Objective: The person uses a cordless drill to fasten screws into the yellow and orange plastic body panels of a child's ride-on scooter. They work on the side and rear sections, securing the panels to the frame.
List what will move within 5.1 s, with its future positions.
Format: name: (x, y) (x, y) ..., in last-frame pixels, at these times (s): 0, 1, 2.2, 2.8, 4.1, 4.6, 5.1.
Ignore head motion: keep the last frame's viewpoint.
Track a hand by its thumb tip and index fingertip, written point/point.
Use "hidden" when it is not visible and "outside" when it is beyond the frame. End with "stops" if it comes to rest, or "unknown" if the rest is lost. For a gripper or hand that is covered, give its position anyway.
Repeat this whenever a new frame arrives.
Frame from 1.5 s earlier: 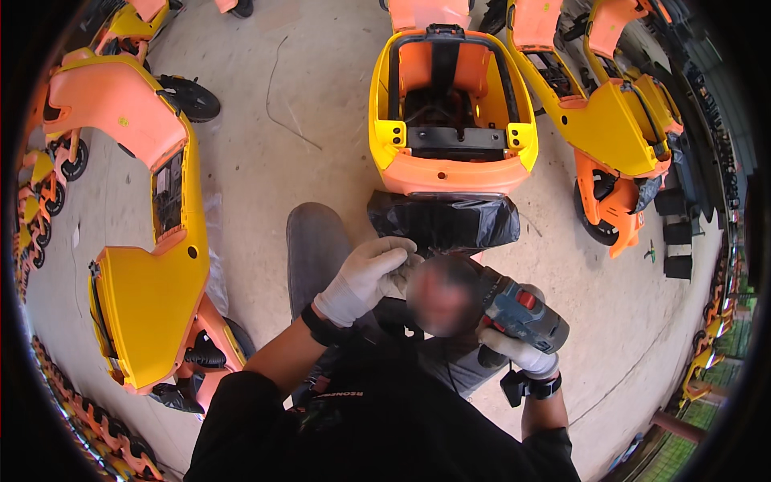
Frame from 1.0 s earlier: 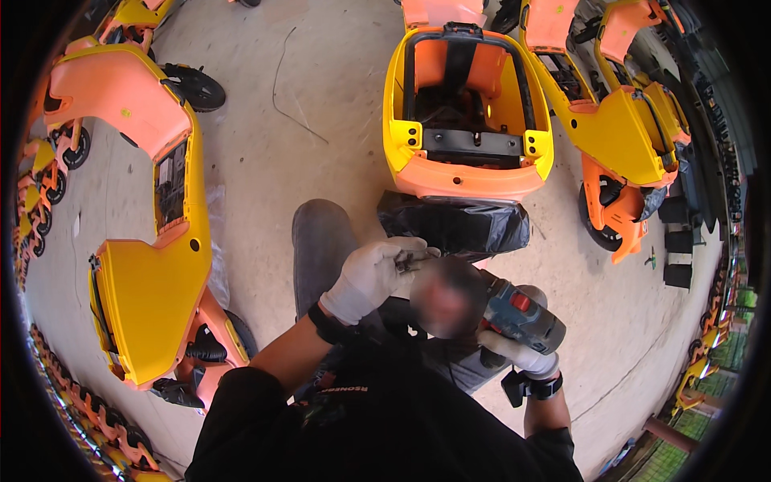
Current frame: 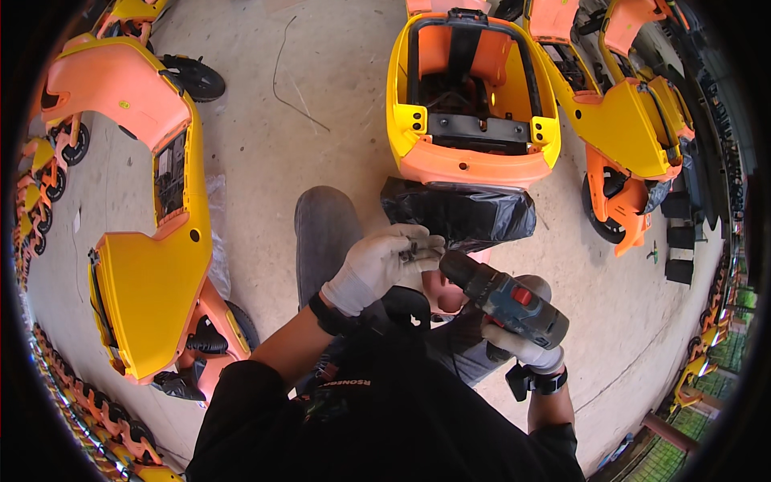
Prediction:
blue-black cordless drill: (511, 302) (505, 302) (520, 306) (524, 305) (525, 318) (580, 280) (605, 266)
left hand: (404, 245)/(427, 233) (415, 259)/(429, 251) (425, 253)/(428, 262) (423, 250)/(434, 256) (433, 266)/(437, 275) (468, 235)/(469, 241) (480, 192)/(492, 217)
right hand: (488, 332)/(493, 312) (484, 335)/(488, 316) (501, 338)/(505, 318) (505, 339)/(513, 300) (523, 343)/(515, 311) (563, 325)/(563, 292) (584, 310)/(585, 277)

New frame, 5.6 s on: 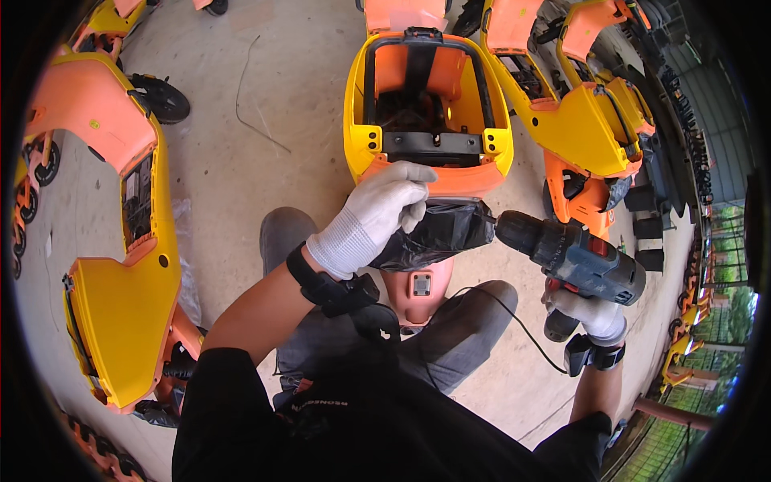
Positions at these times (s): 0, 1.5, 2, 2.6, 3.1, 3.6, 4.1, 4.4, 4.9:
blue-black cordless drill: (577, 257) (555, 273) (554, 273) (554, 272) (549, 276) (546, 278) (540, 289) stops
left hand: (414, 188)/(435, 180) (433, 235)/(449, 215) (433, 220)/(433, 233) (432, 227)/(441, 229) (433, 228)/(439, 237) (432, 228)/(435, 241) (435, 231)/(428, 254) (437, 235)/(428, 258) (444, 241)/(435, 260)
right hand: (554, 303)/(557, 274) (538, 314)/(538, 287) (537, 312)/(537, 288) (534, 314)/(537, 287) (530, 317)/(531, 293) stops

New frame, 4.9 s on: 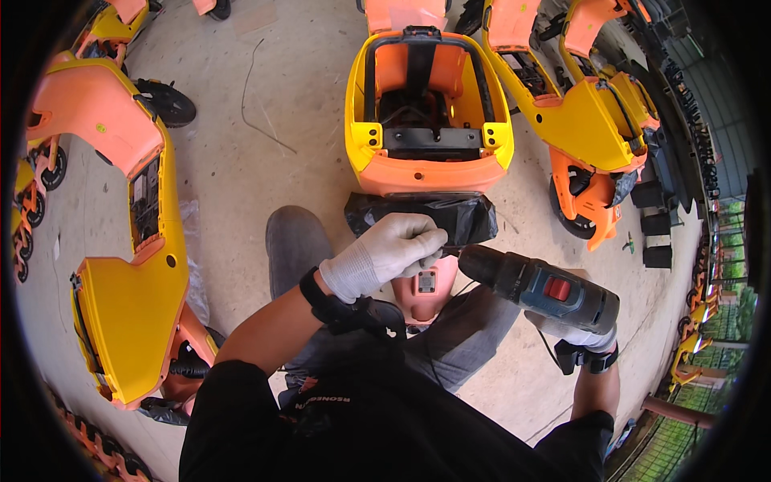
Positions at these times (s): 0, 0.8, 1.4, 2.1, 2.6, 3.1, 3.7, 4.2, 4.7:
blue-black cordless drill: (543, 288) (561, 270) (600, 244) (601, 159) (585, 136) (576, 126) (584, 130) (595, 150) (601, 144)
left hand: (444, 235)/(435, 254) (444, 195)/(455, 225) (454, 172)/(439, 159) (470, 167)/(439, 148) (469, 166)/(443, 148) (470, 167)/(443, 148) (470, 169)/(440, 138) (428, 135)/(449, 131) (455, 140)/(473, 139)
right hand: (529, 312)/(533, 287) (537, 311)/(539, 290) (576, 291)/(578, 269) (600, 206)/(597, 178) (591, 179)/(578, 144) (588, 173)/(574, 139) (597, 178)/(575, 134) (605, 200)/(585, 150) (606, 197)/(592, 154)

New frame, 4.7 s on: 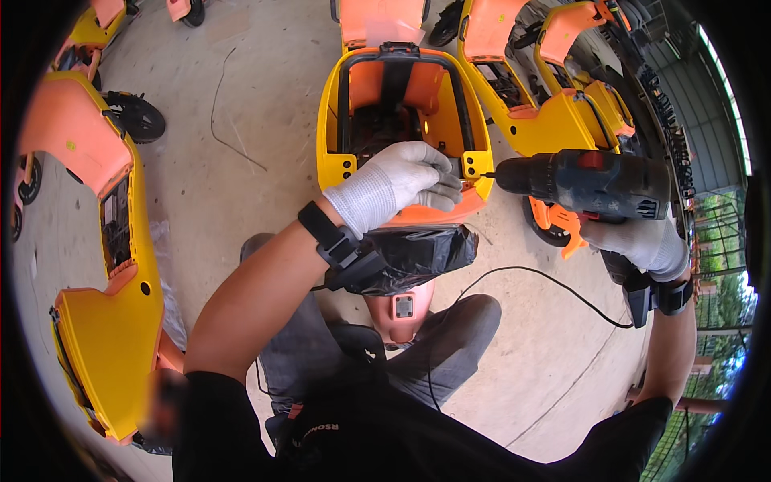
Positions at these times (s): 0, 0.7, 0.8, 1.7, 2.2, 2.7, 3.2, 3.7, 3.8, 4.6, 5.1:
blue-black cordless drill: (590, 182) (583, 180) (582, 180) (583, 184) (581, 185) (583, 184) (584, 199) (585, 188) (582, 184) (556, 153) (547, 149)
left hand: (436, 172)/(455, 170) (440, 154)/(459, 162) (441, 154)/(458, 162) (451, 165)/(459, 167) (454, 164)/(462, 167) (458, 160)/(467, 172) (463, 166)/(467, 185) (471, 169)/(467, 178) (470, 168)/(464, 175) (488, 155)/(461, 183) (468, 170)/(486, 145)
right hand: (592, 238)/(580, 191) (582, 230)/(573, 196) (580, 232)/(572, 197) (582, 240)/(573, 206) (582, 233)/(575, 198) (581, 232)/(576, 207) (581, 244)/(576, 220) (583, 240)/(575, 203) (583, 236)/(574, 198) (572, 207)/(561, 175) (565, 202)/(547, 162)

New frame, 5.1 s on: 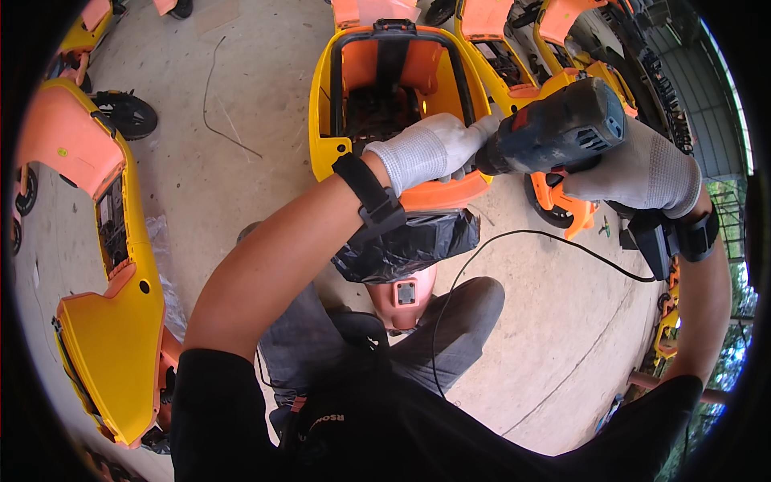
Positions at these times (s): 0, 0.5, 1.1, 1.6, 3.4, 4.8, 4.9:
blue-black cordless drill: (555, 130) (555, 132) (558, 163) (558, 147) (556, 145) (563, 154) (558, 149)
left hand: (470, 151)/(488, 125) (470, 170)/(440, 161) (455, 191)/(418, 155) (457, 184)/(422, 152) (458, 185)/(422, 158) stops
right hand: (575, 186)/(554, 144) (571, 190)/(556, 153) (575, 210)/(553, 173) (572, 199)/(557, 168) (577, 186)/(557, 157) (583, 170)/(573, 142) (579, 167)/(569, 139)

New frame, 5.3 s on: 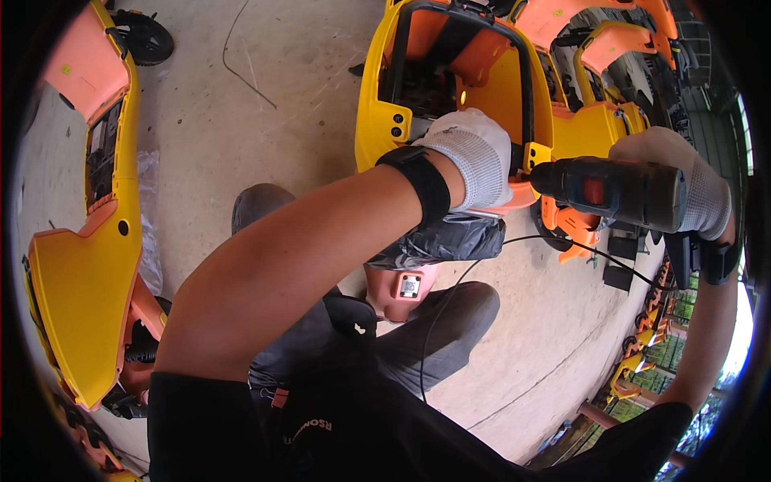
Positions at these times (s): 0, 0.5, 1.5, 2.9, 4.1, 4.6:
blue-black cordless drill: (608, 190) (625, 207) (558, 316) (477, 329) stops
left hand: (499, 186)/(469, 156) (485, 188)/(455, 152) (351, 261)/(368, 251) (369, 266)/(396, 249) (368, 252)/(376, 266) (370, 256)/(370, 277)
right hand: (616, 203)/(614, 175) (621, 174)/(612, 148) (520, 343)/(529, 324) (450, 360)/(458, 333) stops

